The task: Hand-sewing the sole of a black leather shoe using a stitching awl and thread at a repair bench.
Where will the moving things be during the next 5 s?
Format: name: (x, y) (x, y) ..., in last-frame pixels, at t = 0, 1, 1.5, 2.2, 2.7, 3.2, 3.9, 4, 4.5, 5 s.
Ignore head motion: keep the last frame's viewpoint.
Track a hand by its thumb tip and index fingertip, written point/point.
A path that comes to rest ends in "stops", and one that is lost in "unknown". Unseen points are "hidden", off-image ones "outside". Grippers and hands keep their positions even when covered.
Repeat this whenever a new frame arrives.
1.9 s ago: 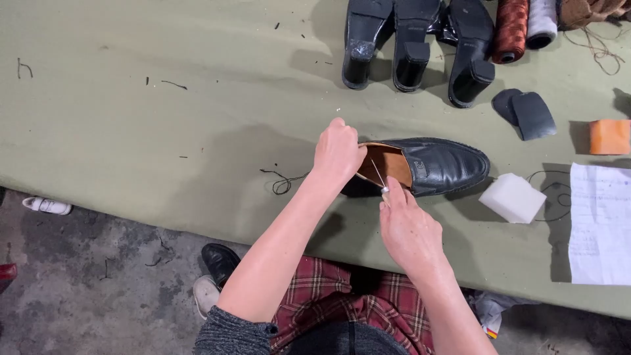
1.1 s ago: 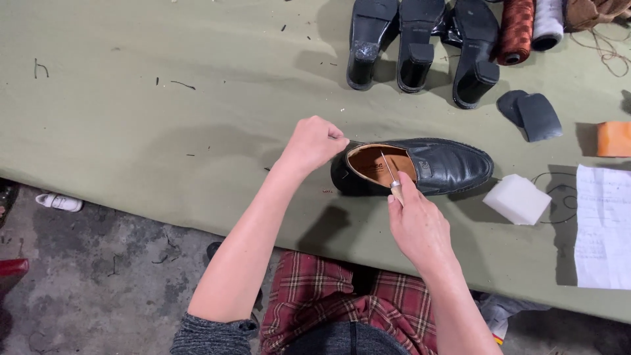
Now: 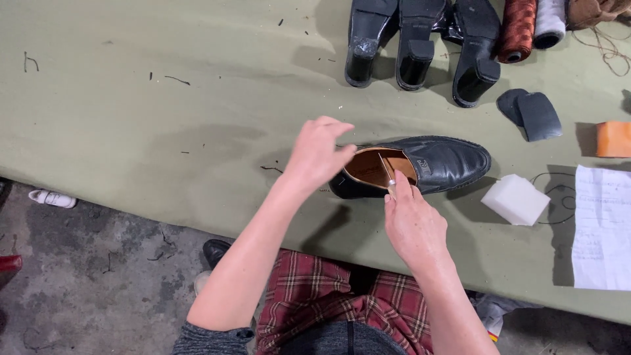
stitching awl: (390, 182) (390, 210) (390, 211) (388, 208) (388, 208) (385, 192) (384, 177) (384, 177) (388, 184) (383, 189)
left hand: (349, 146)/(351, 130) (331, 154)/(363, 146) (362, 155)/(372, 157) (361, 153)/(366, 162) (363, 144)/(366, 155) (363, 141)/(370, 137) (363, 147)/(370, 145) (367, 146)/(372, 144) (363, 144)/(371, 142) (369, 145)/(374, 145)
right hand: (392, 200)/(399, 176) (387, 226)/(396, 200) (386, 227)/(395, 201) (386, 224)/(395, 198) (386, 225)/(394, 197) (384, 208)/(391, 183) (388, 193)/(391, 172) (387, 193)/(390, 172) (392, 198)/(395, 176) (387, 205)/(392, 182)

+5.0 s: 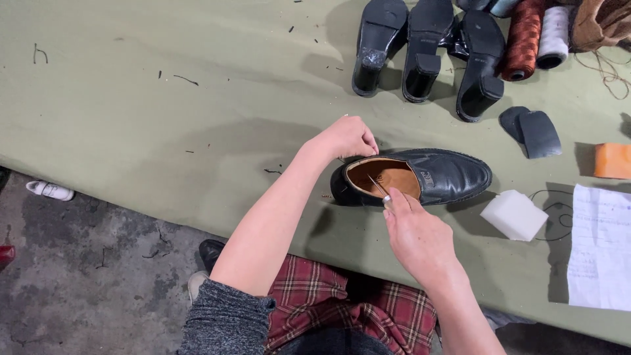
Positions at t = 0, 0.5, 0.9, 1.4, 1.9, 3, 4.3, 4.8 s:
stitching awl: (386, 197) (389, 198) (388, 206) (388, 227) (388, 229) (392, 191) (380, 181) (378, 179)
black sewing thread: (273, 172) (273, 171) (273, 171) (274, 172) (279, 175) (287, 182) stops
left hand: (374, 154)/(379, 153) (372, 149)/(372, 151) (370, 150)/(375, 154) (368, 157)/(385, 159) (366, 156)/(376, 166) (359, 162)/(362, 167) (355, 156)/(356, 157) (357, 155)/(358, 156)
right hand: (389, 214)/(395, 191) (394, 211)/(396, 192) (390, 222)/(395, 199) (389, 243)/(396, 217) (388, 245)/(395, 220) (394, 208)/(399, 190) (382, 198)/(394, 183) (381, 195)/(392, 181)

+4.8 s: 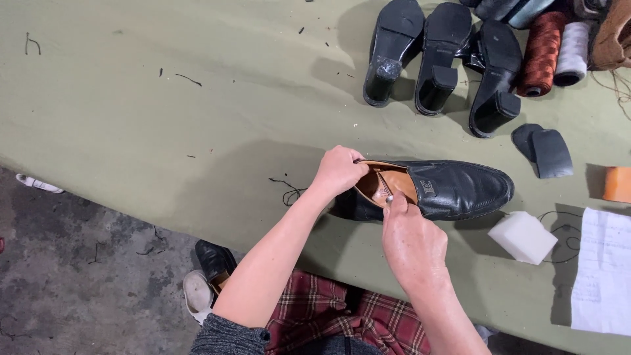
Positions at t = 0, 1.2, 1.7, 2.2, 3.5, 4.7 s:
stitching awl: (388, 196) (389, 200) (390, 200) (385, 197) (385, 180) (388, 182)
right hand: (391, 213)/(403, 200) (390, 214)/(402, 202) (390, 214)/(402, 201) (392, 211)/(399, 204) (397, 202)/(397, 197) (386, 200)/(397, 188)

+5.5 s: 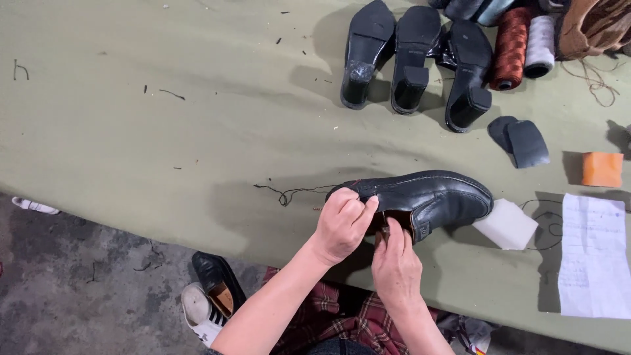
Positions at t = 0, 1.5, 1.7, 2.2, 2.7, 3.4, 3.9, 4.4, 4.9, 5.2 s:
black leather loafer: (411, 202) (410, 185) (410, 182) (407, 185) (409, 178) (409, 177) (407, 177) (406, 177) (405, 179) (414, 198)
stitching awl: (385, 228) (379, 185) (376, 181) (379, 185) (373, 181) (369, 179) (367, 178) (368, 178) (369, 183) (384, 213)
left hand: (368, 198)/(375, 200) (356, 173)/(357, 170) (353, 175)/(349, 172) (354, 174)/(351, 178) (355, 170)/(352, 182) (357, 175)/(350, 181) (354, 174)/(350, 179) (354, 170)/(351, 178) (350, 172)/(350, 180) (361, 188)/(365, 182)
right hand: (384, 237)/(392, 220) (386, 201)/(388, 200) (393, 196)/(392, 192) (375, 194)/(391, 202) (369, 189)/(383, 196) (368, 192)/(380, 193) (364, 185)/(374, 193) (367, 179)/(378, 190) (367, 192)/(376, 195) (379, 217)/(387, 204)

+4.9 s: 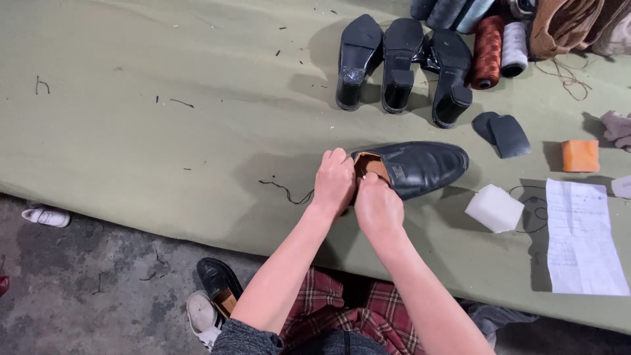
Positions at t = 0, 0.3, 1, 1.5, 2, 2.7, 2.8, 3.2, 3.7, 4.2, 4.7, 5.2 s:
black leather loafer: (396, 170) (404, 184) (399, 180) (399, 168) (399, 163) (398, 161) (398, 161) (398, 160) (399, 163) (402, 180) (403, 183) (406, 178)
stitching awl: (364, 177) (378, 201) (378, 195) (365, 175) (365, 172) (363, 170) (364, 170) (365, 170) (368, 172) (379, 203) (377, 210) (373, 205)
left hand: (346, 165)/(346, 172) (356, 176)/(359, 170) (355, 170)/(355, 171) (349, 164)/(345, 169) (348, 161)/(346, 169) (349, 160)/(348, 169) (348, 159)/(348, 169) (347, 160)/(347, 168) (348, 161)/(348, 169) (361, 178)/(364, 174) (358, 179)/(360, 173) (353, 179)/(357, 173)
right hand: (363, 184)/(372, 188) (374, 206)/(381, 194) (379, 198)/(375, 212) (374, 183)/(380, 182) (363, 183)/(377, 184) (372, 178)/(376, 179) (373, 175)/(380, 176) (364, 180)/(380, 181) (364, 181)/(379, 183) (377, 211)/(383, 200) (371, 218)/(383, 206) (383, 215)/(372, 204)

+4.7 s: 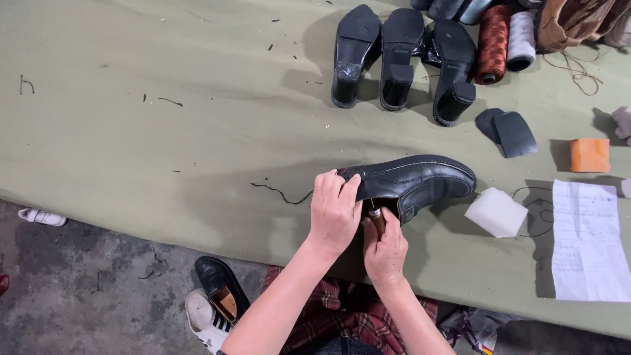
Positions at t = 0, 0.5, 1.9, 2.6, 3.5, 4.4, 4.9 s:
black leather loafer: (402, 186) (405, 181) (394, 160) (394, 161) (393, 159) (401, 190) (401, 200)
stitching awl: (375, 213) (371, 208) (361, 167) (360, 169) (356, 165) (371, 210) (369, 226)
left hand: (353, 183)/(356, 177) (348, 183)/(353, 176) (340, 161)/(341, 165) (340, 161)/(341, 165) (342, 162)/(340, 165) (348, 183)/(352, 179) (361, 209)/(354, 193)
right hand: (368, 221)/(381, 209) (381, 219)/(369, 208) (367, 181)/(369, 173) (365, 184)/(367, 169) (356, 169)/(365, 179) (370, 220)/(377, 208) (370, 231)/(360, 233)

